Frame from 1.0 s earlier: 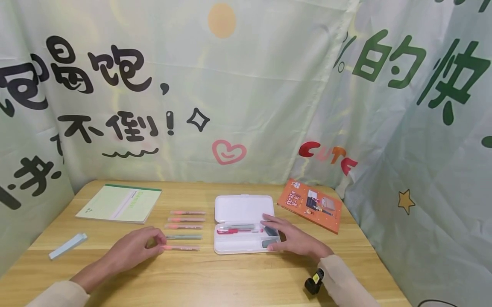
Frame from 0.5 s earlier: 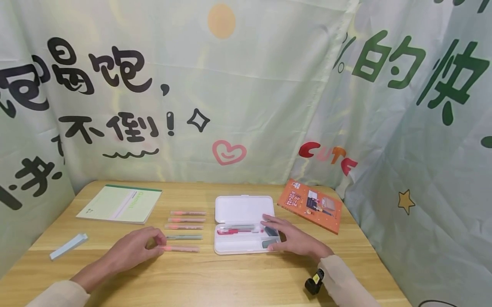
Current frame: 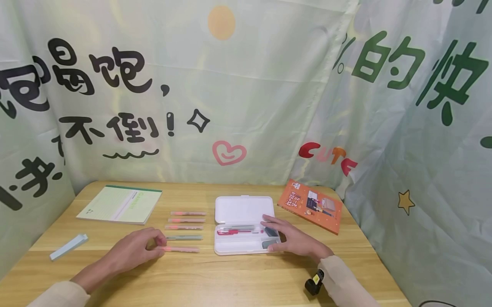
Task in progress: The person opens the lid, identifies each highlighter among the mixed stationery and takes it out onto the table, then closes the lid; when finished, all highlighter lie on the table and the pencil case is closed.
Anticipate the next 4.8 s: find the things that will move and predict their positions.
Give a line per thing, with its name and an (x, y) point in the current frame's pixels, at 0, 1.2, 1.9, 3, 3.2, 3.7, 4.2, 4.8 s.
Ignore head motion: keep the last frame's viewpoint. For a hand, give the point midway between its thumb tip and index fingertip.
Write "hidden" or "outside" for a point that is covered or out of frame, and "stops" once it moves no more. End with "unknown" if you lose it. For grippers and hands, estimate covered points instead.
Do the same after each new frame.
gray-green highlighter: (237, 228) (237, 228) (237, 227) (232, 225) (221, 222) (189, 232) (180, 255) (177, 263)
left hand: (169, 251) (223, 232) (228, 234) (221, 225) (211, 222) (176, 233) (164, 254) (162, 265)

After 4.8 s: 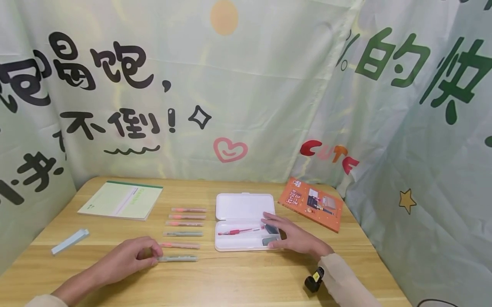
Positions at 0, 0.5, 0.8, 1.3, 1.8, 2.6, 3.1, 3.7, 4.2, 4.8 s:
left hand: (163, 261) (164, 261) (164, 261) (166, 258) (179, 240) (226, 222) (229, 225) (229, 226) (232, 221) (226, 208)

